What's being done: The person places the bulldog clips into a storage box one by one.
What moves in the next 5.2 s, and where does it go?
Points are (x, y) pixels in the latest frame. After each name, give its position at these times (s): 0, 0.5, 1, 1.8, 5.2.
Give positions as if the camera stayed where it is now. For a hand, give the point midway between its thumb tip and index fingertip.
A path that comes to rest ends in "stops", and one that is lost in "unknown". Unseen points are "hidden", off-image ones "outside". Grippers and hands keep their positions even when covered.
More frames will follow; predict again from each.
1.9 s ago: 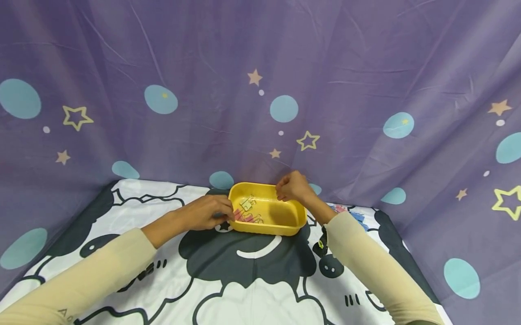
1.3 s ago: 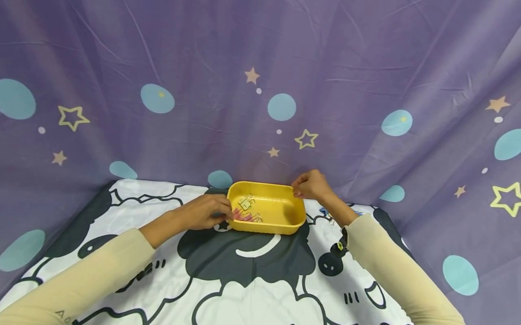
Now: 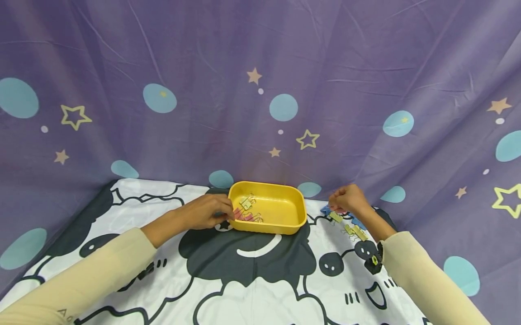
yellow bulldog clip: (360, 234) (360, 234) (360, 234) (359, 231) (357, 220)
right hand: (324, 203) (333, 213) (349, 224) (358, 230) (362, 210)

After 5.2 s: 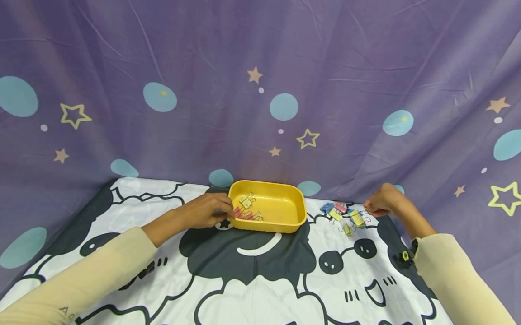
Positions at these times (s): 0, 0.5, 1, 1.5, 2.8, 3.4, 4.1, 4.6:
yellow bulldog clip: (357, 218) (338, 206) (323, 200) (309, 196) (279, 199) (268, 198) (260, 200) (259, 204)
right hand: (362, 208) (343, 200) (327, 193) (313, 190) (281, 190) (269, 190) (259, 187) (264, 184)

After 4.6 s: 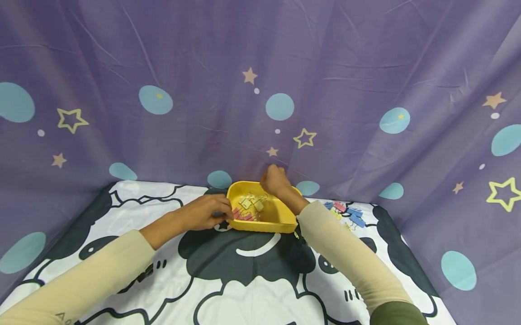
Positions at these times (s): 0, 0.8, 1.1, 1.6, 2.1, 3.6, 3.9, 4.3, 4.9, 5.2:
right hand: (262, 184) (268, 189) (270, 190) (270, 191) (288, 186) (330, 202) (328, 204) (326, 204) (326, 199) (325, 196)

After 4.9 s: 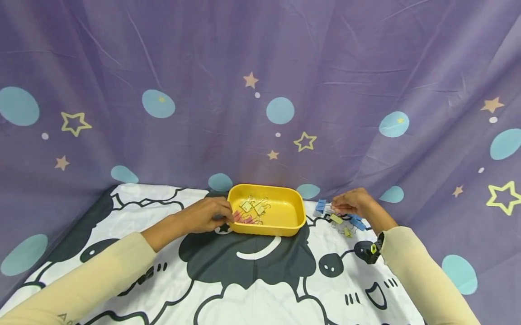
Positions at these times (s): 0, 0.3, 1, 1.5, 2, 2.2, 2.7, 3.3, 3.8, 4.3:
blue bulldog clip: (321, 205) (319, 204) (306, 195) (289, 200) (279, 211) (274, 213) (265, 218) (258, 220) stops
right hand: (326, 202) (326, 199) (313, 190) (297, 194) (284, 204) (278, 205) (267, 212) (265, 210) (272, 205) (288, 201)

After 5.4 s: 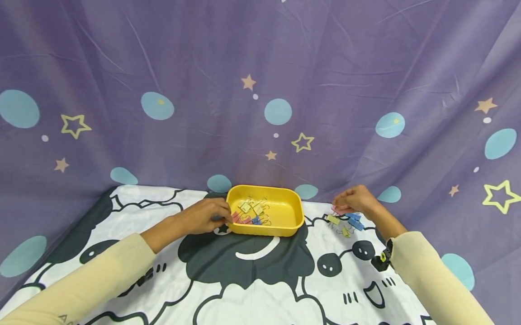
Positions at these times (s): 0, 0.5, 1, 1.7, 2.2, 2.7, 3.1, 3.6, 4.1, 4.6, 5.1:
blue bulldog clip: (356, 224) (356, 224) (355, 223) (358, 229) (355, 219) (351, 209) (348, 200) (321, 192) (297, 194) (285, 199) (276, 204)
right hand: (328, 203) (345, 213) (351, 223) (362, 226) unknown

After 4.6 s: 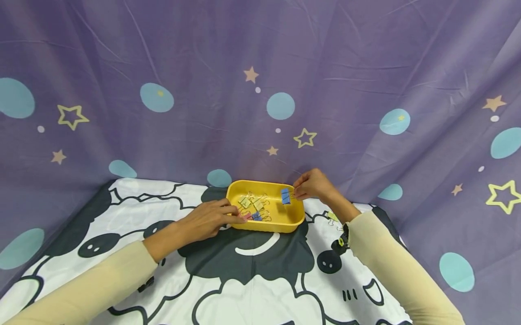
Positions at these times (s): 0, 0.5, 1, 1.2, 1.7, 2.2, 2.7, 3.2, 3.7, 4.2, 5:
blue bulldog clip: (286, 196) (277, 201) (269, 202) stops
right hand: (288, 191) (278, 193) (270, 192) (268, 193) (275, 190) (287, 187) (303, 192) (320, 202) (333, 212) (340, 224) (337, 224)

